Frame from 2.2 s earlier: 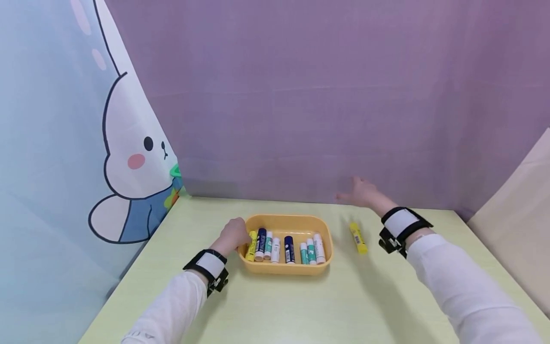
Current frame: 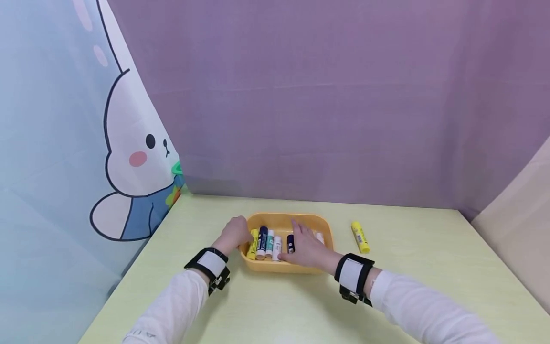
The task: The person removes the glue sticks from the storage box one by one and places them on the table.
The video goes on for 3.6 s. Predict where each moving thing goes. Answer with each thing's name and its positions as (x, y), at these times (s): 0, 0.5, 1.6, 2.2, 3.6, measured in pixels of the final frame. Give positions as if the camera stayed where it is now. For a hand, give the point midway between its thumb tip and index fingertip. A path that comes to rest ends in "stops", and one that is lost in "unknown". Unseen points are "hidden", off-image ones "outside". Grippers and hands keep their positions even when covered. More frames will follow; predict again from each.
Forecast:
dark blue glue stick: (291, 247) (291, 247) (290, 248) (290, 244) (332, 200)

